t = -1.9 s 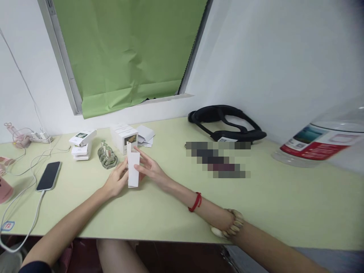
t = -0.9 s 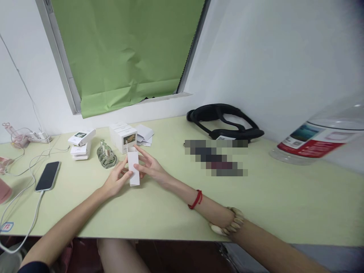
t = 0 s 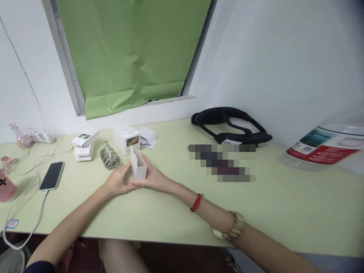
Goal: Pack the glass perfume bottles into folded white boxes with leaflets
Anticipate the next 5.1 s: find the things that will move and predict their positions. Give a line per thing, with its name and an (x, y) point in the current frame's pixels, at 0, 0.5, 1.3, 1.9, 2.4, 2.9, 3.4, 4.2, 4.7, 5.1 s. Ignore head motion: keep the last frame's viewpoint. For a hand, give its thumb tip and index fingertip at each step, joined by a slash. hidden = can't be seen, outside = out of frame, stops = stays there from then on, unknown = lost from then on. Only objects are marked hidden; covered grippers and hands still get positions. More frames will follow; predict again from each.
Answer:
plain white cardboard box liner: (138, 165) (143, 162) (142, 164) (142, 165) (142, 164) (142, 164) (142, 164) (142, 166) (153, 156) (173, 158)
white perfume box with flower picture: (85, 138) (85, 138) (85, 139) (77, 149) (88, 151) (91, 154) (92, 156) (102, 158) (118, 172) (131, 166)
left hand: (142, 189)/(137, 161) (101, 150)/(99, 149) (80, 147)/(78, 143) (61, 142)/(61, 141) (75, 142)/(74, 142) (84, 144)/(83, 143) (90, 149)/(81, 142) (86, 152)/(88, 150) (105, 154)/(103, 155) (135, 176)/(120, 157)
right hand: (130, 182)/(135, 152) (132, 176)/(140, 149) (131, 178)/(138, 153) (132, 177)/(138, 153) (131, 177)/(138, 152) (132, 177)/(138, 153) (131, 176)/(138, 154) (135, 167)/(136, 161) (149, 152)/(140, 154) (188, 146)/(145, 145)

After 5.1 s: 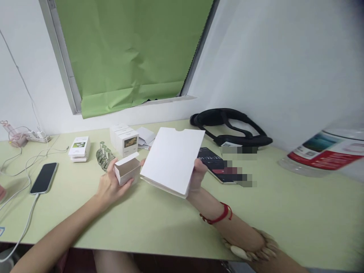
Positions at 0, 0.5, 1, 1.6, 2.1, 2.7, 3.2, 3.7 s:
plain white cardboard box liner: (172, 162) (166, 155) (159, 156) (157, 156) (147, 153) (136, 151) (134, 157) hidden
white perfume box with flower picture: (127, 170) (131, 171) (127, 170) (124, 170) (124, 169) (130, 177) (133, 173) (131, 171)
left hand: (132, 179)/(116, 159) (131, 182)/(137, 174) (129, 183)/(133, 170) (133, 182)/(135, 178) (134, 184)/(135, 174) (127, 176)/(114, 155) (124, 174)/(118, 154) (120, 169)/(125, 163)
right hand: (190, 149)/(143, 147) (159, 156)/(143, 149) (152, 159)/(145, 155) (144, 165)/(146, 156) unknown

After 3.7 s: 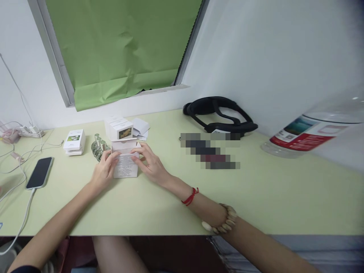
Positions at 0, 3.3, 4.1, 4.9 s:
white perfume box with flower picture: (125, 162) (139, 175) (137, 162) (132, 155)
left hand: (115, 160)/(120, 154) outside/(153, 267) (130, 167)/(122, 157) (122, 159)/(122, 147)
right hand: (133, 156)/(129, 154) (137, 180)/(126, 160) (143, 149)/(127, 147) (139, 151)/(133, 147)

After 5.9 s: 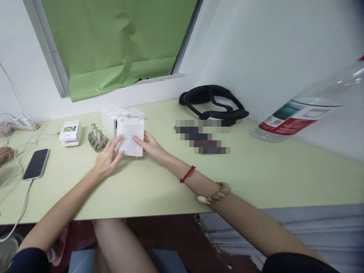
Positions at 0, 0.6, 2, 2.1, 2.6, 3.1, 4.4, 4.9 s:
white perfume box with flower picture: (130, 136) (134, 137) (157, 152) (170, 143) (158, 144) (161, 143) hidden (135, 139)
round glass perfume bottle: (101, 143) (101, 143) (106, 143) (108, 143) (119, 146) (122, 151) (120, 154) (114, 148)
left hand: (124, 152)/(122, 136) (124, 154)/(128, 143) (110, 146)/(105, 138) (111, 146)/(107, 138) (119, 150)/(114, 149) (120, 157)/(117, 150) (127, 159)/(115, 154) (118, 154)/(111, 148)
right hand: (131, 136)/(131, 131) (129, 142)/(129, 134) (140, 129)/(134, 139) (143, 128)/(133, 136) (152, 126)/(142, 133) (144, 131)/(136, 135) unknown

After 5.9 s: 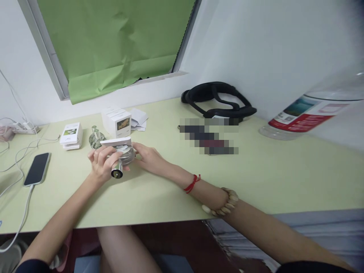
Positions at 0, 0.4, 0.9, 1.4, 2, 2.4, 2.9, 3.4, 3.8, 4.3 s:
white perfume box with flower picture: (118, 149) (120, 149) (121, 146) (124, 149) stops
round glass perfume bottle: (123, 157) (125, 150) (124, 150) hidden hidden hidden hidden hidden hidden hidden
left hand: (126, 165)/(117, 151) (127, 157)/(121, 145) (119, 149)/(119, 143) (116, 148)/(115, 137) (117, 152)/(113, 138) (115, 148)/(111, 133) (114, 148)/(120, 141) (113, 151)/(121, 143) (110, 151)/(123, 141) (110, 150)/(122, 142)
right hand: (128, 157)/(121, 147) (125, 158)/(122, 149) (123, 157)/(123, 146) (131, 148)/(125, 135) (138, 140)/(131, 135) (139, 140)/(132, 136) (138, 140)/(131, 141) (139, 140)/(135, 138) (136, 143)/(130, 139) (139, 137)/(142, 127)

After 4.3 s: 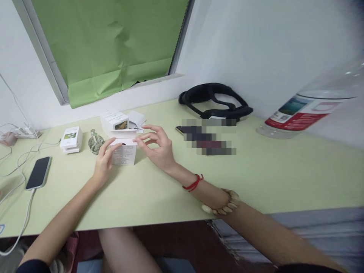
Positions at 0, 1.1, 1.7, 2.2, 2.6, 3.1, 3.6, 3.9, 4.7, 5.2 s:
white perfume box with flower picture: (124, 151) (127, 153) (128, 152) (128, 152) (128, 152) (127, 152) (126, 153) (126, 153) (125, 156) (130, 141)
left hand: (109, 153)/(121, 144) (121, 156)/(121, 148) (119, 156)/(121, 146) (116, 156)/(122, 146) (114, 156)/(123, 145) (121, 157)/(119, 143) (121, 159)/(122, 146) (123, 158)/(122, 147) (112, 153)/(116, 141) (119, 160)/(121, 148)
right hand: (137, 139)/(139, 130) (135, 143)/(133, 144) (136, 141)/(133, 142) (137, 139)/(133, 140) (136, 139)/(134, 140) (135, 142)/(133, 142) (134, 144)/(129, 143) (133, 147)/(125, 147) (125, 168)/(126, 135) (120, 156)/(134, 130)

